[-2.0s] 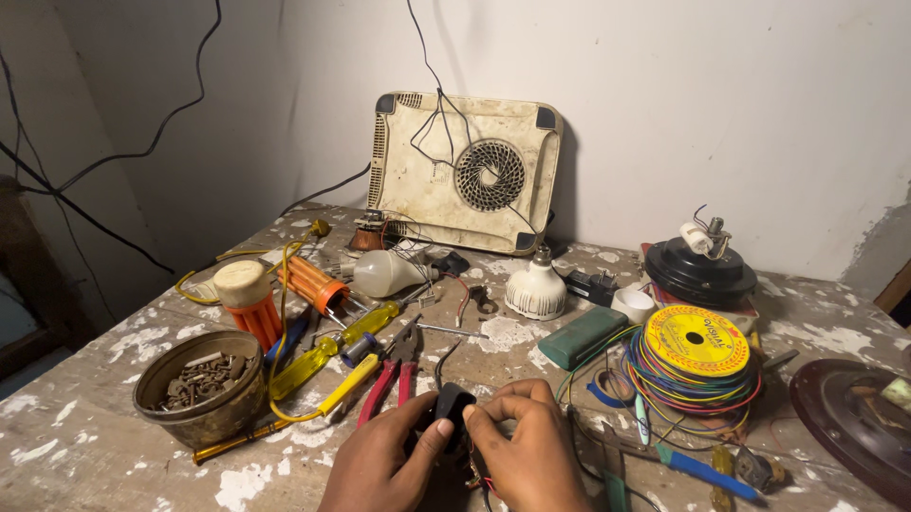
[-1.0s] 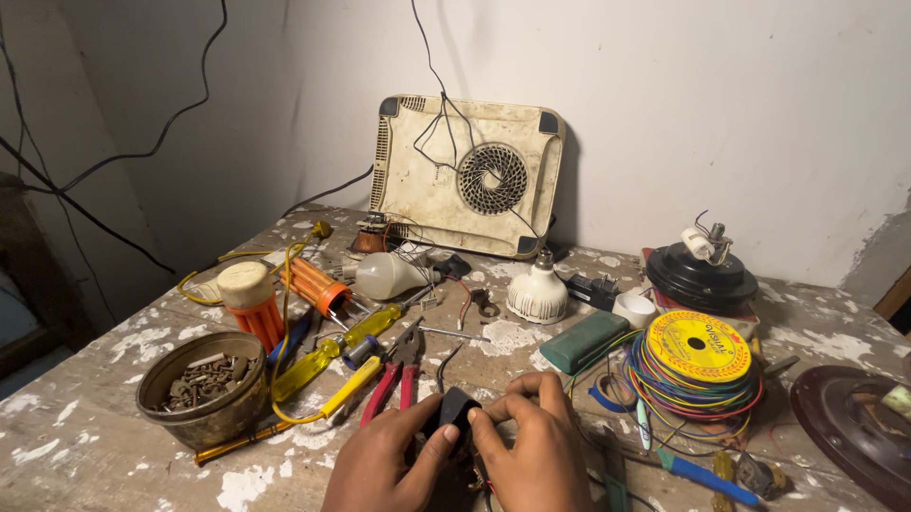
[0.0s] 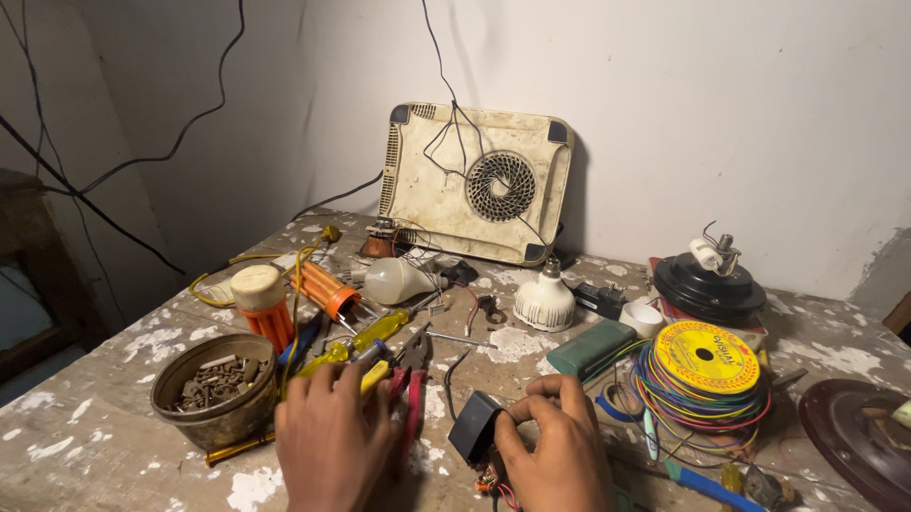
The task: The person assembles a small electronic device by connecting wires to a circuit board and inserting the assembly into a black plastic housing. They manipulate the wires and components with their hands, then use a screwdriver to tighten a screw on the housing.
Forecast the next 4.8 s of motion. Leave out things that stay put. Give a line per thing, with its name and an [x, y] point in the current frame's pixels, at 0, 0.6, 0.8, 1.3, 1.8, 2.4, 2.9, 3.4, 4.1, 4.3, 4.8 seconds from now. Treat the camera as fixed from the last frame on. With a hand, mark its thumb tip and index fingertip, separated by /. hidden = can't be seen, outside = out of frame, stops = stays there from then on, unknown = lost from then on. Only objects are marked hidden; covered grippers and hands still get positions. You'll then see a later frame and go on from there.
black plastic adapter housing: [475, 425] [474, 425] [474, 424] [476, 423] [478, 424] [478, 428] [478, 426] [479, 422] [480, 428] [491, 423] [496, 405]
small green circuit board with wires: [488, 479] [488, 478] [488, 477] [489, 475] [491, 475] [492, 479] [493, 479] [492, 477] [499, 485] [506, 473] [523, 445]
black adapter plug cover: hidden hidden hidden hidden hidden hidden hidden outside outside outside [544, 506]
yellow soldering iron: [372, 380] [365, 368] [369, 369] [377, 369] [377, 364] [376, 361] [380, 361] [365, 376] stops
left hand: [385, 386]/[357, 368] [351, 390]/[345, 383] [349, 396]/[348, 382] [354, 390]/[356, 380] [353, 383]/[361, 367] [340, 391]/[363, 359] [363, 381]/[366, 361] [463, 372]/[461, 361] [470, 395]/[479, 372] [482, 414]/[482, 376] [500, 424]/[490, 365]
right hand: [500, 415]/[515, 414] [498, 417]/[514, 411] [498, 416]/[514, 411] [498, 416]/[516, 409] [500, 416]/[517, 410] [503, 421]/[515, 416] [503, 420]/[517, 412] [504, 416]/[518, 417] [507, 413]/[520, 417] [512, 409]/[527, 410] [536, 397]/[546, 398]

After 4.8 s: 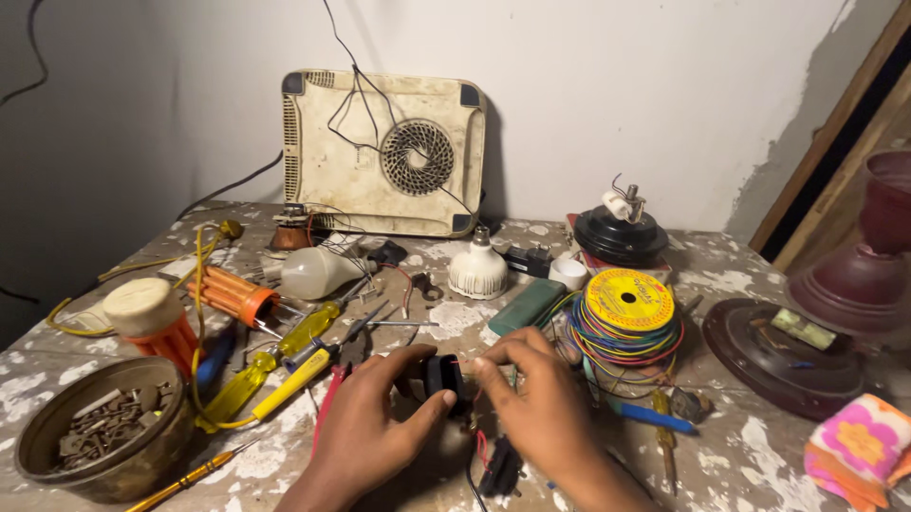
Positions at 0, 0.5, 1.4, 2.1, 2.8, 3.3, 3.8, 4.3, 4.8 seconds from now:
black plastic adapter housing: [441, 383] [436, 358] [462, 363] [449, 359] [449, 355] [446, 366] [447, 377] [449, 366] [445, 364]
small green circuit board with wires: [473, 415] [499, 393] [478, 413] [495, 410] [491, 402] [513, 407] [511, 415] [499, 367] [479, 365]
black adapter plug cover: [500, 468] [504, 451] [498, 458] [499, 453] [497, 452] [502, 449] [502, 449] [482, 409] [476, 417]
left hand: [448, 400]/[429, 343] [446, 371]/[420, 332] [449, 370]/[450, 345] [433, 357]/[449, 334] [432, 356]/[442, 334] [450, 367]/[435, 341] [462, 389]/[433, 345] [447, 367]/[445, 350] [448, 368]/[445, 343]
right hand: [479, 366]/[489, 365] [507, 347]/[510, 359] [480, 357]/[489, 348] [486, 358]/[495, 352] [491, 355]/[497, 347] [516, 363]/[523, 375] [521, 437]/[516, 405] [504, 379]/[491, 353] [484, 375]/[485, 340]

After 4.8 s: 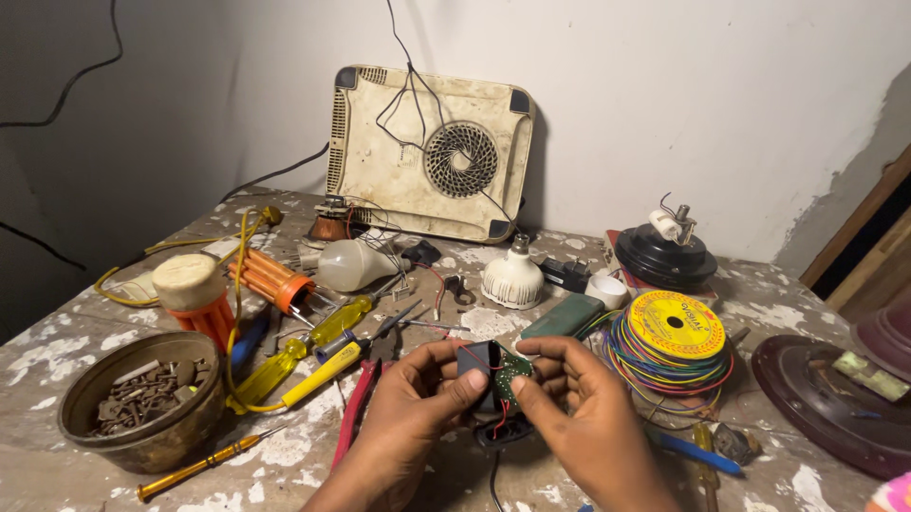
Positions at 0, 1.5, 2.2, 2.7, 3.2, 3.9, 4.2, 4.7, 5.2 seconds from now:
black plastic adapter housing: [477, 373] [477, 369] [467, 364] [469, 371] [468, 375] [461, 372] [464, 374] [456, 374] [437, 363]
small green circuit board with wires: [511, 377] [518, 377] [526, 367] hidden hidden hidden hidden hidden [495, 357]
black adapter plug cover: [504, 431] [512, 430] [523, 432] hidden hidden hidden hidden hidden hidden
left hand: [480, 377]/[477, 350] [474, 377]/[470, 342] [450, 358]/[463, 338] [455, 366]/[466, 340] [453, 371]/[466, 349] [449, 374]/[459, 342] [450, 374]/[459, 345] [443, 379]/[449, 352] [419, 366]/[419, 335]
right hand: [516, 388]/[519, 352] [536, 382]/[540, 359] [543, 386]/[531, 343] [519, 397]/[521, 353] [508, 405]/[515, 350] [496, 407]/[507, 358] [500, 405]/[512, 354] [492, 409]/[507, 355] [503, 375]/[507, 340]

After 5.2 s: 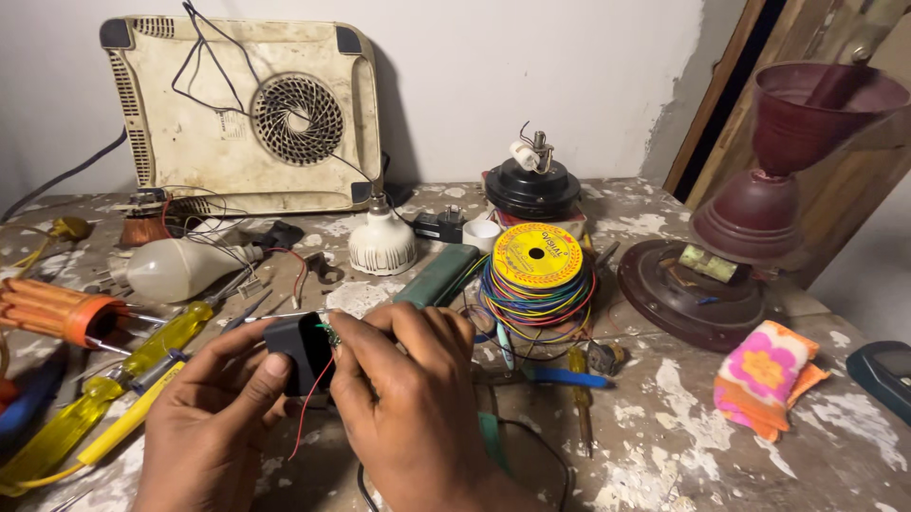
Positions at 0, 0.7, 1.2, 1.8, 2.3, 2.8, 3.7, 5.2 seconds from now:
black plastic adapter housing: [298, 354] [308, 342] [312, 347] [306, 352] [302, 354] [301, 357] [292, 375] [265, 369]
small green circuit board with wires: [326, 338] [339, 339] [334, 347] [332, 343] [333, 346] [331, 346] [325, 354] [310, 370]
black adapter plug cover: hidden [351, 405] [352, 428] [348, 437] [345, 438] [346, 438] [339, 440] [323, 440]
left hand: [272, 364]/[271, 328] [283, 353]/[285, 321] [290, 354]/[302, 327] [278, 357]/[295, 328] [272, 359]/[293, 323] [273, 359]/[297, 323] [253, 337]/[276, 339] [236, 345]/[263, 341]
right hand: [342, 356]/[336, 316] [352, 335]/[344, 304] [330, 365]/[334, 330] [333, 360]/[338, 318] [329, 364]/[340, 316] [327, 363]/[336, 318] [320, 374]/[334, 335] [300, 375]/[309, 354]

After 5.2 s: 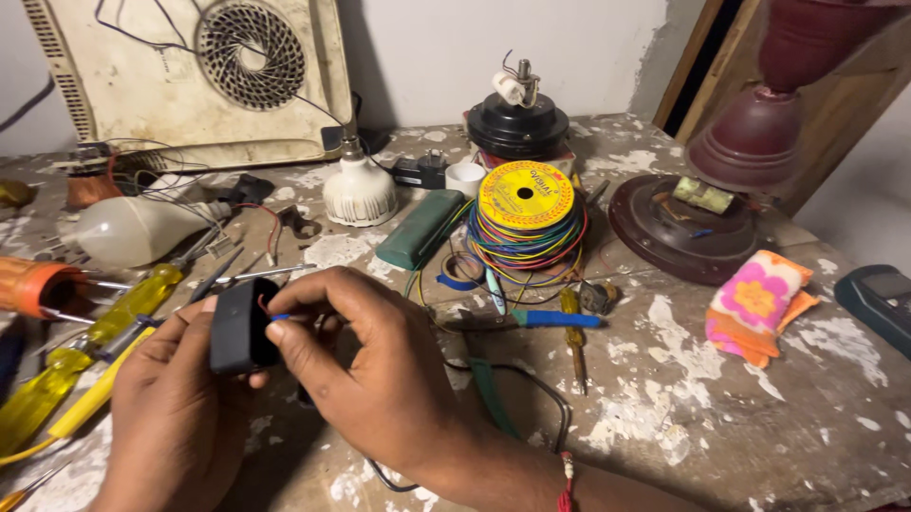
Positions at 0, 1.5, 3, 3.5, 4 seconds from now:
black plastic adapter housing: [242, 327] [283, 326] [278, 326] [294, 320] [311, 320]
small green circuit board with wires: [285, 323] [309, 328] [308, 328] [325, 324] [341, 320]
black adapter plug cover: [306, 394] [328, 380] [332, 376] [334, 389] [360, 390]
left hand: [206, 304]/[236, 298] [240, 301]/[248, 297] [226, 299]/[228, 299] [249, 291]/[262, 289] [258, 289]/[270, 285]
right hand: [274, 329]/[282, 307] [323, 321]/[316, 306] [311, 325]/[302, 306] [333, 313]/[331, 286] [343, 300]/[338, 290]

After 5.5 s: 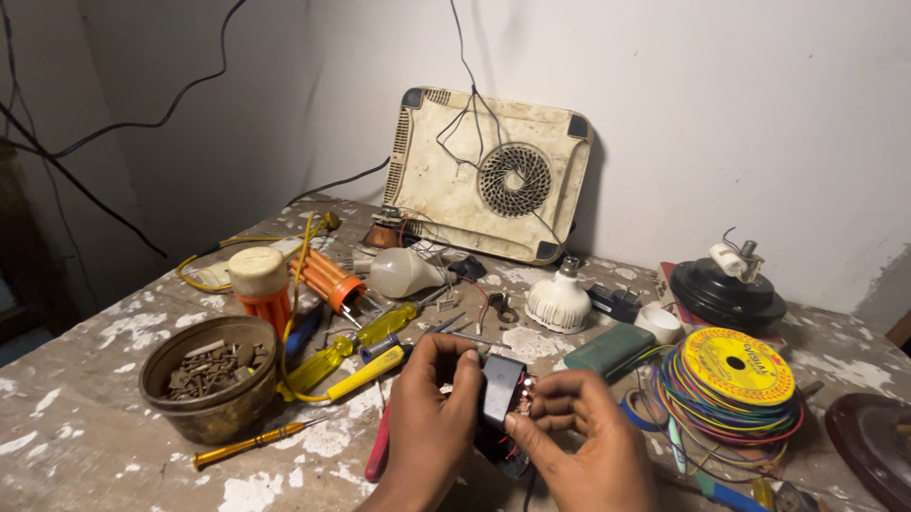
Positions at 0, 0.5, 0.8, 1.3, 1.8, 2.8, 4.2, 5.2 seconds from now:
black plastic adapter housing: [500, 391] [494, 378] [493, 374] [502, 381] [500, 365] [498, 368] [522, 384] [516, 381]
black adapter plug cover: [505, 455] [510, 433] [510, 436] [517, 442] [510, 426] [525, 392] [550, 394] [545, 390]
left hand: [471, 354]/[471, 357] [468, 356]/[469, 357] [468, 352]/[473, 351] [475, 354]/[487, 341] [485, 357]/[493, 344] [484, 362]/[480, 331] [520, 396]/[509, 364] [515, 387]/[509, 369]
right hand: [510, 417]/[532, 386] [524, 406]/[525, 380] [521, 403]/[525, 377] [522, 412]/[526, 385] [534, 408]/[514, 383] [525, 402]/[525, 373] [562, 392]/[550, 399] [564, 387]/[549, 395]

